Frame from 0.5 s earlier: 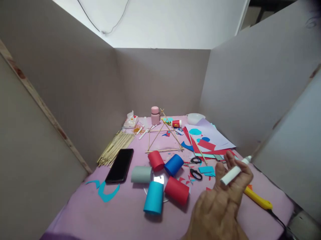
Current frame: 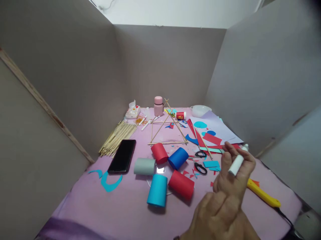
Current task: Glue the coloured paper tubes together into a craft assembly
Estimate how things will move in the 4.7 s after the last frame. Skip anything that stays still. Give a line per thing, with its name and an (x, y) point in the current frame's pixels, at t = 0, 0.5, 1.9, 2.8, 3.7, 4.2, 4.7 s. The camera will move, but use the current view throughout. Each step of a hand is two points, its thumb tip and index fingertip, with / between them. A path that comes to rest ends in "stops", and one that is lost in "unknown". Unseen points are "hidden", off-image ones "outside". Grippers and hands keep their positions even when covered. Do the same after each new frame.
ring of coloured paper tubes on a clear plastic base: (163, 173) (163, 173) (172, 161) (177, 155) (178, 153) (171, 148) hidden
white marker pen: (238, 161) (205, 172) (213, 157) (204, 147) (208, 152) (220, 131) (219, 149)
left hand: (241, 217)/(243, 220) (131, 186)/(134, 183) (165, 167)/(161, 158) (163, 142)/(169, 143) (168, 154)/(168, 152) (164, 152)/(160, 151) unknown
right hand: (228, 153)/(238, 151) (195, 166)/(195, 169) (204, 152)/(204, 153) (190, 150)/(188, 150) (193, 152)/(193, 150) (215, 124)/(210, 127) (213, 140)/(216, 141)

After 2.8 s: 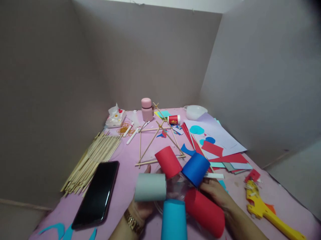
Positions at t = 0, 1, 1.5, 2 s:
ring of coloured paper tubes on a clear plastic base: (177, 190) (176, 183) (167, 175) hidden
white marker pen: (213, 176) (217, 180) (240, 163) (234, 179)
left hand: (155, 168)/(164, 169) (164, 185)/(164, 184) (157, 182)/(153, 182) unknown
right hand: (194, 183)/(191, 180) (197, 181)/(196, 176) (231, 150)/(222, 151) (224, 165)/(225, 163)

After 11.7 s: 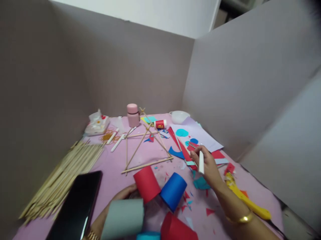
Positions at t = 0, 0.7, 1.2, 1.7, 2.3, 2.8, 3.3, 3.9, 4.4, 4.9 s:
ring of coloured paper tubes on a clear plastic base: hidden hidden (154, 198) (148, 202) (149, 207) (152, 199) (151, 204) (147, 204) (148, 197) (147, 200)
white marker pen: (201, 162) (194, 175) (200, 156) (190, 168) (192, 169) (186, 178) (179, 188) (192, 181) (199, 178) (191, 181)
right hand: (190, 153)/(193, 157) (184, 163)/(178, 170) (187, 150)/(179, 160) (167, 174)/(170, 183) (169, 177)/(172, 183) unknown

